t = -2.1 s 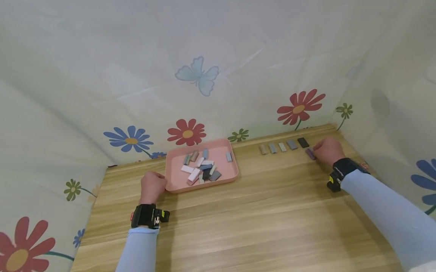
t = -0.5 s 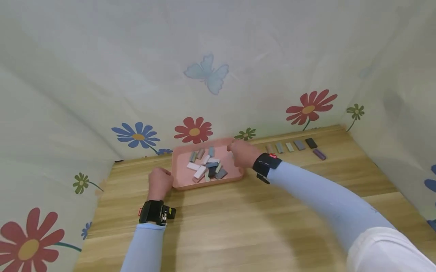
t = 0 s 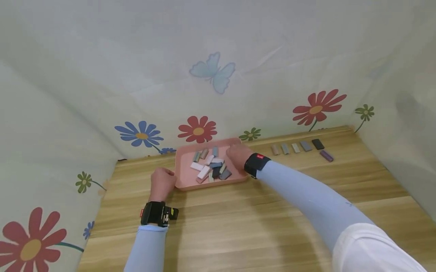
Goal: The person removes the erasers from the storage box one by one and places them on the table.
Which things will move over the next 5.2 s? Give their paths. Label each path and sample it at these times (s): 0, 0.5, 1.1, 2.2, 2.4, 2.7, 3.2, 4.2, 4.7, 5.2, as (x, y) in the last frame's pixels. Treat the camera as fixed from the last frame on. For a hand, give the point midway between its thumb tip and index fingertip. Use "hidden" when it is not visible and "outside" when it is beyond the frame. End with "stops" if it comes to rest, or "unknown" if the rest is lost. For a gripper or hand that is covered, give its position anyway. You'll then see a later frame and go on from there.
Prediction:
right hand: (236, 157) (237, 158) (253, 152) (314, 157) (313, 156) (312, 156) (313, 153) (232, 170) (232, 172) (228, 176)

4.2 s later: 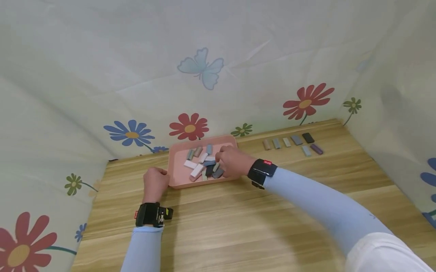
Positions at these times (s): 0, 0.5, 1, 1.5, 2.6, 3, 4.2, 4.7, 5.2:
wide gray eraser: (218, 173) (218, 173) (217, 174) (218, 174) (284, 138) (291, 150) (291, 154) stops
right hand: (224, 167) (224, 169) (220, 172) (220, 173) (287, 142) (295, 149) (294, 150) (250, 148) (216, 167)

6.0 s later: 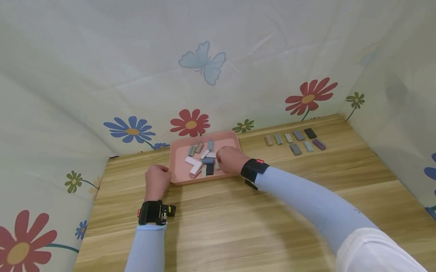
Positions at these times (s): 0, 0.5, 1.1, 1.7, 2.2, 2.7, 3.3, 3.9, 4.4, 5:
pale green eraser: (217, 164) (220, 165) (224, 167) (284, 141) (281, 147) (281, 147) (282, 148) stops
right hand: (223, 162) (222, 158) (230, 163) (288, 146) (286, 150) (286, 150) (258, 135) (215, 144) (214, 154) (217, 154)

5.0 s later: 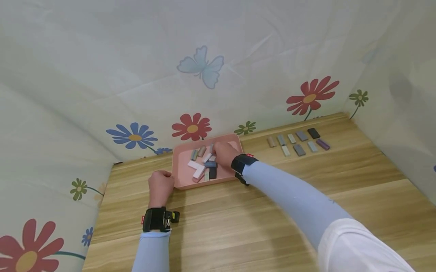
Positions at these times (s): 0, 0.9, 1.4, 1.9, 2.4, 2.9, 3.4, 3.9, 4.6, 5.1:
white eraser: (213, 158) (226, 161) (244, 138) (277, 145) (274, 149) (274, 150) hidden hidden (277, 154) (277, 154)
left hand: (178, 175) (178, 176) (178, 176) (177, 176) (178, 176) (178, 176) (178, 175) (178, 176) (178, 175) (181, 164)
right hand: (219, 157) (230, 162) (249, 145) (281, 149) (278, 153) (278, 153) (276, 150) (253, 151) (248, 154) (244, 152)

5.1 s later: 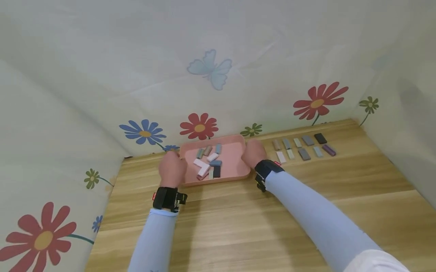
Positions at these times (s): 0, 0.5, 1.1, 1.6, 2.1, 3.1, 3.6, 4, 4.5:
teal blue eraser: (218, 149) hidden hidden hidden (202, 143) (172, 161) stops
left hand: (187, 162) (219, 148) (226, 145) (227, 147) (206, 142) (177, 159) (177, 159) (194, 149) (212, 167)
right hand: (249, 154) (249, 154) (253, 159) (253, 162) stops

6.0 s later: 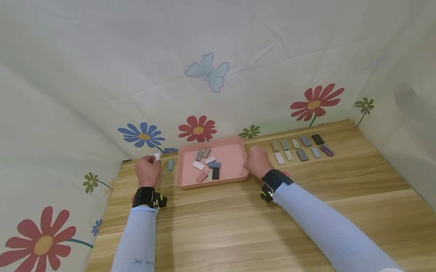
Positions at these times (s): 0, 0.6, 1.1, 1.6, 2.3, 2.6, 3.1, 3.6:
white eraser: (157, 156) (162, 163) (163, 165) stops
left hand: (163, 158) (167, 164) (168, 167) (181, 156) (212, 172) (211, 175) (211, 173) (207, 173)

